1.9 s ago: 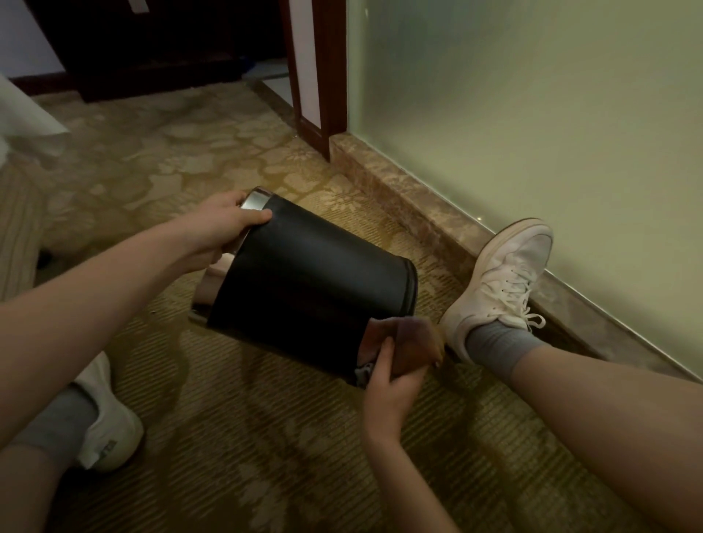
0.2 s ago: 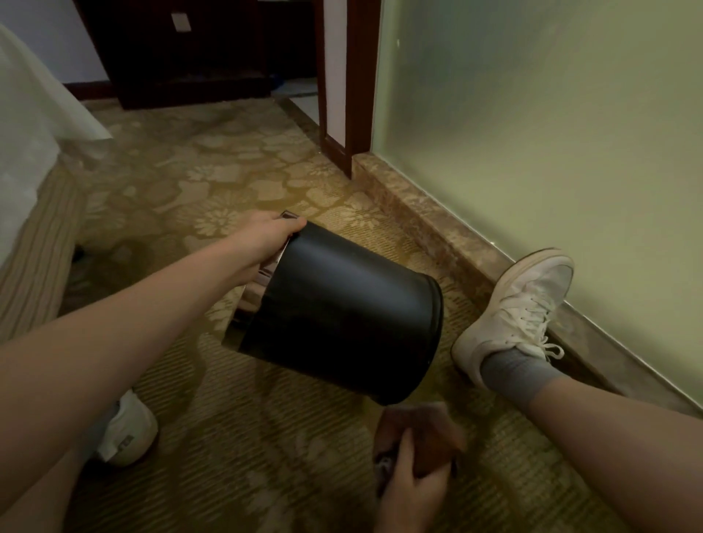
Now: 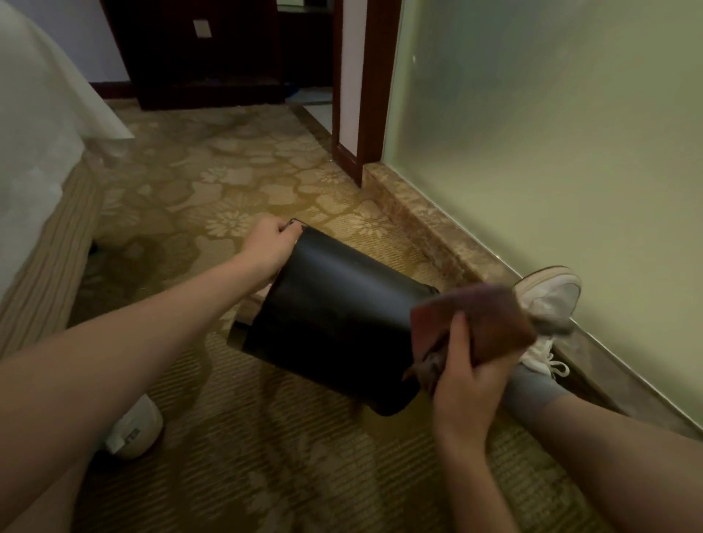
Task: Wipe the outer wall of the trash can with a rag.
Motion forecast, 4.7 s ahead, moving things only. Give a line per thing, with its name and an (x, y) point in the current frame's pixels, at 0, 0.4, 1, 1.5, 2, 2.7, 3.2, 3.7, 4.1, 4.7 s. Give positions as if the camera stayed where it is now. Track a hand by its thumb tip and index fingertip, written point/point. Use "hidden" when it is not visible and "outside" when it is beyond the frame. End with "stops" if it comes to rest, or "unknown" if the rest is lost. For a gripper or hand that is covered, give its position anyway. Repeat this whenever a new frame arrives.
black trash can with metal rim: (335, 316) (316, 327) (300, 339) (285, 343) (273, 325) (311, 356) (290, 350) (293, 346) (293, 347) (328, 361)
brown and grey rag: (475, 330) (423, 198) (345, 210) (313, 231) (334, 233) (313, 236) (343, 250) (333, 245) (377, 272) (418, 269)
left hand: (303, 223)/(305, 243) (326, 220)/(307, 238) (282, 214)/(282, 233) (267, 214)/(272, 235) (243, 178)/(251, 227) (287, 191)/(300, 225) (304, 196)/(296, 240) (276, 183)/(288, 226) (327, 199)/(320, 241) (303, 197)/(310, 235)
right hand: (453, 312)/(490, 307) (412, 191)/(416, 182) (332, 212)/(344, 192) (294, 239)/(306, 232) (320, 237)/(322, 228) (302, 232)/(323, 231) (341, 252)/(347, 253) (341, 257)/(345, 247) (369, 271)/(368, 271) (416, 275)/(407, 271)

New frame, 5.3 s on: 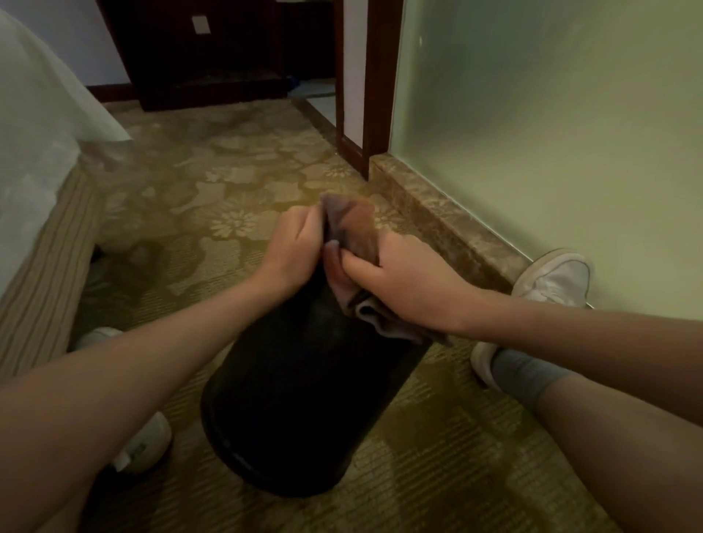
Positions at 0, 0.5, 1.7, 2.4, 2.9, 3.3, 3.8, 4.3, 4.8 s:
black trash can with metal rim: (311, 371) (302, 365) (329, 367) (311, 361) (322, 376) (321, 375) (383, 394) (375, 389) (349, 385)
brown and grey rag: (355, 255) (384, 269) (364, 246) (392, 257) (315, 240) (399, 262) (358, 252) (435, 261) (410, 264)
left hand: (320, 202)/(323, 241) (335, 216)/(332, 250) (328, 200)/(332, 238) (307, 195)/(310, 239) (284, 210)/(297, 224) (286, 194)/(294, 235) (327, 225)/(336, 244) (311, 214)/(321, 252) (331, 206)/(322, 252)
right hand: (347, 257)/(364, 264) (378, 276)/(383, 264) (344, 227)/(363, 239) (379, 253)/(386, 258) (301, 233)/(324, 235) (395, 262)/(397, 269) (346, 245)/(372, 241) (433, 260)/(439, 268) (420, 271)/(407, 258)

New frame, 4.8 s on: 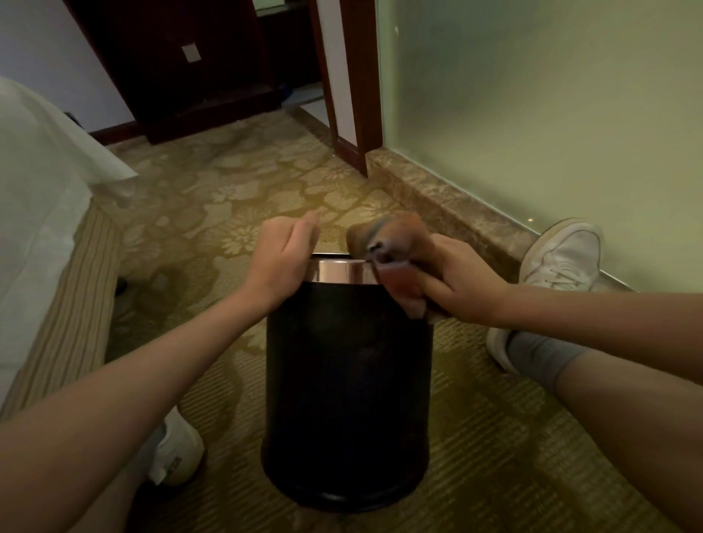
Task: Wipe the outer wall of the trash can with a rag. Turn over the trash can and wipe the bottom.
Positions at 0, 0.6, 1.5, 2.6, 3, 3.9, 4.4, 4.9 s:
black trash can with metal rim: (348, 382) (330, 362) (321, 344) (303, 347) (314, 346) (387, 339) (414, 337) (385, 330)
brown and grey rag: (395, 258) (451, 261) (409, 358) (447, 368) (452, 360) (462, 271) (466, 229) (444, 218)
left hand: (309, 214)/(307, 258) (325, 216)/(300, 249) (335, 229)/(323, 243) (317, 230)/(273, 255) (332, 208)/(286, 247) unknown
right hand: (404, 264)/(395, 252) (442, 234)/(446, 253) (395, 323)/(400, 311) (426, 366)/(431, 363) (438, 351)/(445, 350) unknown

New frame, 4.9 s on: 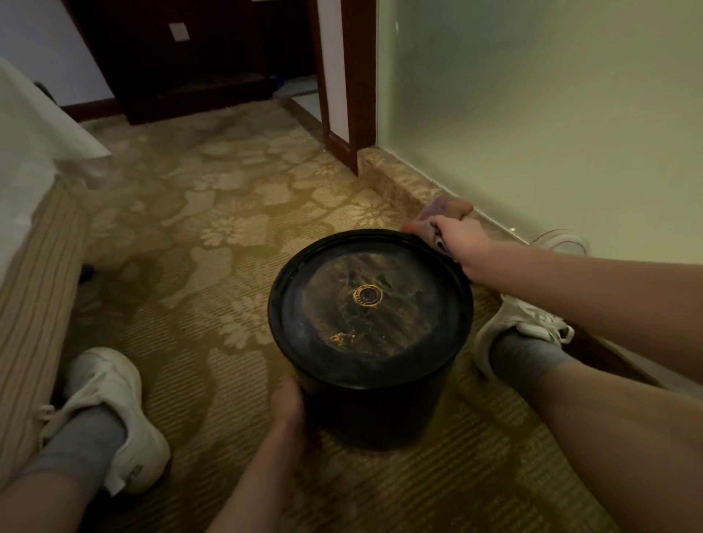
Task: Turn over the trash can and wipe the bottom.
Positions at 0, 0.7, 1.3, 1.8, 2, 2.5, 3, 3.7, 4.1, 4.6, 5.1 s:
brown and grey rag: (438, 222) (446, 261) (391, 238) (400, 242) (407, 245) (387, 242) (426, 275) (437, 275) (427, 309) (413, 307) (371, 343)
left hand: (299, 373)/(317, 378) (307, 253)/(320, 241) (295, 260)/(309, 240) stops
right hand: (430, 220)/(431, 228) (438, 264)/(442, 260) (404, 252)/(395, 244) (414, 257)/(411, 246) (419, 257)/(416, 248) (393, 251)/(396, 243) (427, 271)/(429, 264) (429, 279)/(431, 272) (418, 306)/(419, 292) (405, 311)/(400, 296) (374, 347)/(367, 327)

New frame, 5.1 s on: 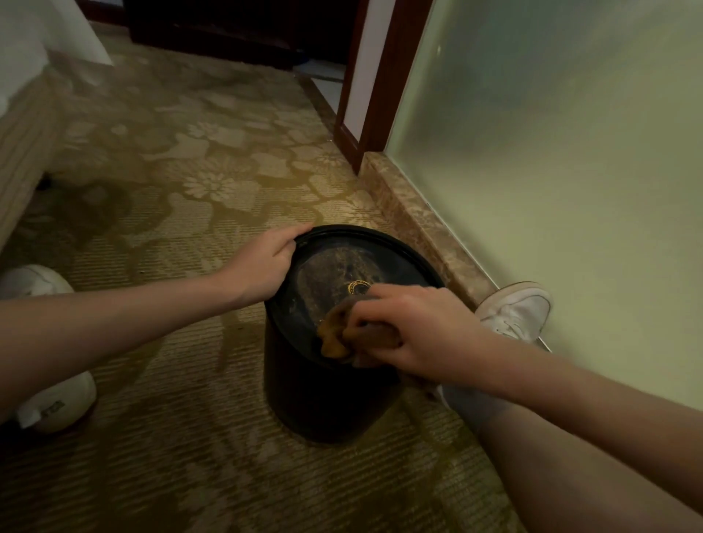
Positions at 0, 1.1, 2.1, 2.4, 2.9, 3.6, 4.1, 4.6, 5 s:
brown and grey rag: (357, 335) (356, 325) (371, 263) (420, 307) (405, 308) (383, 306) (314, 266) (320, 308) (306, 264)
left hand: (293, 238)/(312, 222) (294, 239)/(311, 224) (295, 236)/(314, 222) (296, 236)/(308, 224) (298, 238)/(317, 231) (295, 242)/(311, 233) stops
right hand: (360, 339)/(355, 319) (356, 337)/(334, 299) (366, 263)/(364, 262) (395, 298)/(395, 292) (393, 303)/(390, 293) (379, 310)/(378, 298) (303, 260)/(309, 253) (300, 295)/(298, 288) (294, 260)/(291, 245)

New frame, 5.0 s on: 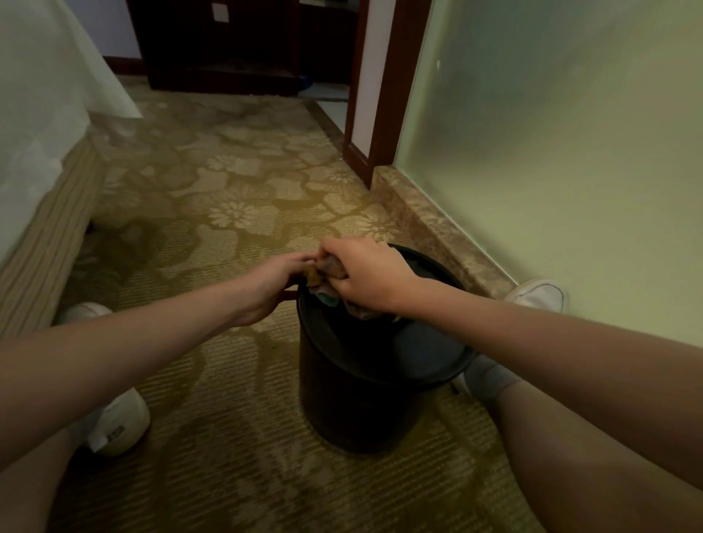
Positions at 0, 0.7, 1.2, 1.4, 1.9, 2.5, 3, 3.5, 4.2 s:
black trash can with metal rim: (380, 346) (375, 346) (374, 346) (371, 350) (391, 347) (369, 352) (368, 353) (362, 353) (357, 349)
brown and grey rag: (333, 282) (334, 285) (472, 346) (492, 327) (539, 284) (462, 301) (523, 264) (399, 287) (412, 303)
left hand: (316, 268)/(337, 257) (317, 266)/(336, 257) (316, 259)/(332, 252) (321, 255)/(331, 245) (441, 396)/(427, 367) (371, 407)/(355, 388) (373, 404)/(357, 385) (373, 401)/(353, 380) (364, 400)/(348, 376)
right hand: (322, 279)/(318, 266) (325, 277)/(319, 271) (449, 338)/(455, 330) unknown

